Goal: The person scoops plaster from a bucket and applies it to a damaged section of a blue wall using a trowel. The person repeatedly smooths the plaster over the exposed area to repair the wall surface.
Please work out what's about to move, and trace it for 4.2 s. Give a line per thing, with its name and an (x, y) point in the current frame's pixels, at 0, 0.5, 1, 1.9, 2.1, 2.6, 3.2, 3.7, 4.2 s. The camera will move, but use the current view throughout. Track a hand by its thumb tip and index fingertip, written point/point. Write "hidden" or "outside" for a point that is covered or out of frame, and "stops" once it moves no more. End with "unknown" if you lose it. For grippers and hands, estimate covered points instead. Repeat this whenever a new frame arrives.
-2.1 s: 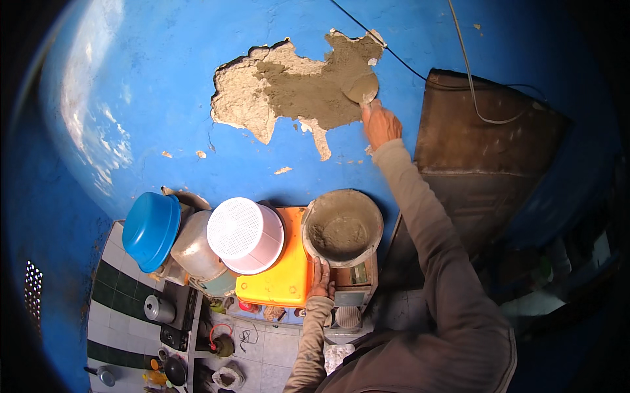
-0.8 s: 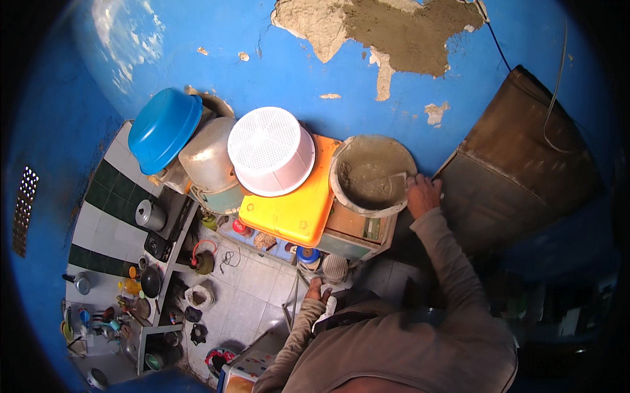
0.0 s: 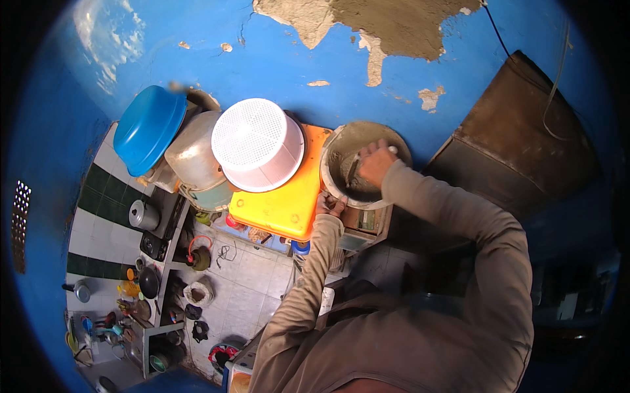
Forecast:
metal plastering trowel: (354, 169) (367, 147) (379, 144) (365, 160) (373, 181) (377, 165) (374, 194) (393, 177) (371, 185)
left hand: (344, 197)/(333, 189) (344, 201)/(336, 191) (350, 206)/(339, 195) (350, 208)/(339, 195) (351, 207)/(340, 194) (352, 210)/(339, 196) (355, 215)/(343, 203) (353, 207)/(341, 195) (352, 212)/(340, 198)
right hand: (367, 171)/(370, 167) (381, 165)/(382, 161) (400, 156)/(400, 151) (393, 168)/(394, 166) (396, 180)/(396, 178) (400, 167)/(397, 164) (401, 204)/(396, 194) (408, 198)/(410, 187) (397, 195)/(391, 186)

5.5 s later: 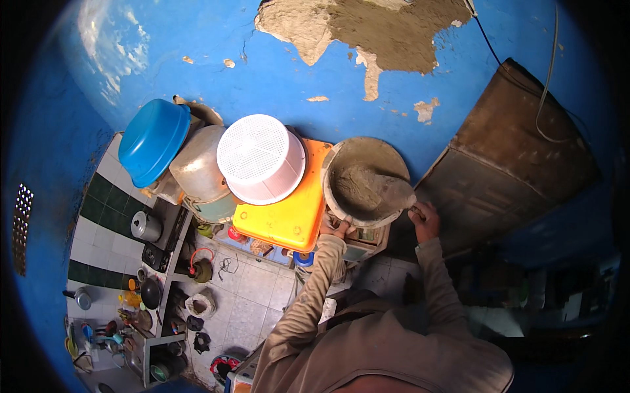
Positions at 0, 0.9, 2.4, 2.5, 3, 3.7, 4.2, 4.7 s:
metal plastering trowel: (394, 193) (398, 193) (434, 38) (463, 72) (394, 171) (363, 188) (399, 185) (414, 159)
left hand: (348, 219)/(340, 208) (347, 216)/(341, 209) (318, 284)/(314, 279) (315, 291)/(311, 287) (326, 262)/(322, 253) (346, 218)/(336, 210) (344, 220)/(334, 210) (333, 251)/(326, 239)
right hand: (411, 213)/(414, 204) (412, 216)/(416, 205) (457, 77)/(448, 77) (479, 106)/(470, 104) (422, 184)/(423, 175) (389, 199)/(384, 191) (411, 204)/(413, 195) (434, 186)/(434, 175)

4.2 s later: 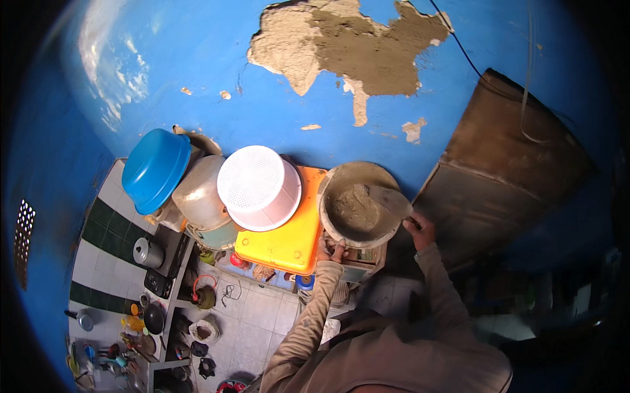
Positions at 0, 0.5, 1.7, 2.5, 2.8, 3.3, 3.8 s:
metal plastering trowel: (393, 203) (404, 178) (422, 79) (416, 83) (423, 91) (374, 57) (391, 81)
left hand: (342, 241)/(332, 232) (334, 271)/(326, 260) (312, 305)/(308, 298) (306, 310)/(302, 306) stops
right hand: (406, 220)/(408, 211) (425, 202)/(425, 191) (442, 110)/(443, 106) (423, 107)/(422, 111) (428, 118)/(424, 124) (388, 77)/(391, 85) (399, 105)/(402, 110)

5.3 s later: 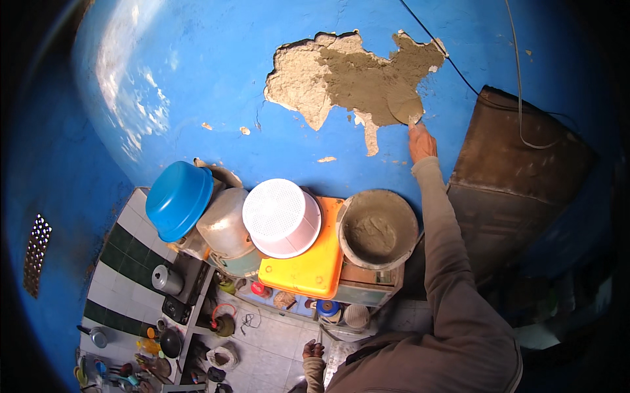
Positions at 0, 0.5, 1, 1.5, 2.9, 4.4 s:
metal plastering trowel: (406, 106) (409, 197) (437, 145) (443, 132) (442, 176) (377, 238)
left hand: (318, 344)/(313, 339) (325, 342)/(321, 338) (321, 348)/(317, 344) (319, 349)/(315, 345) (317, 357)/(313, 351) (365, 268)/(351, 255)
right hand: (410, 125)/(413, 129) (429, 209)/(433, 209) (457, 169)/(461, 165) (457, 169)/(462, 168) (454, 189)/(459, 185) (401, 247)/(397, 237)

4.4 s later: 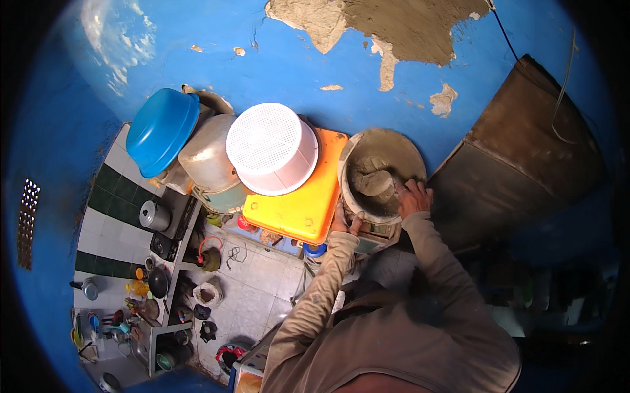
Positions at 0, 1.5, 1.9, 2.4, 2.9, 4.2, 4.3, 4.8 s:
metal plastering trowel: (378, 185) (435, 116) (426, 48) (486, 75) (395, 162) (400, 177) (406, 179) (423, 152)
right hand: (403, 198)/(399, 187) (458, 152)/(460, 139) (473, 89)/(457, 73) (501, 118)/(492, 112) (419, 171)/(415, 162) (413, 200)/(416, 190) (418, 200)/(421, 191) (439, 178)/(442, 166)

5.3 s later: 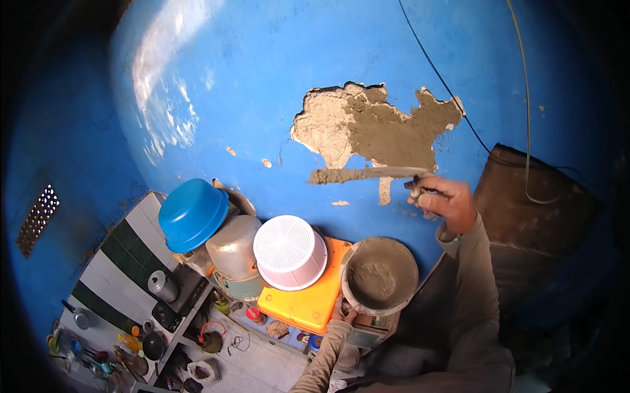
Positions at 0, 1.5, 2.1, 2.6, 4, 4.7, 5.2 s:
metal plastering trowel: (379, 174) (376, 282) (405, 279) (418, 249) (397, 253) (390, 138) (401, 147)
right hand: (423, 198)/(414, 188) (396, 296)/(396, 287) (414, 298)/(420, 288) (433, 272)/(437, 264) (428, 262)/(430, 254) (392, 161)/(397, 154) (410, 172)/(408, 174)

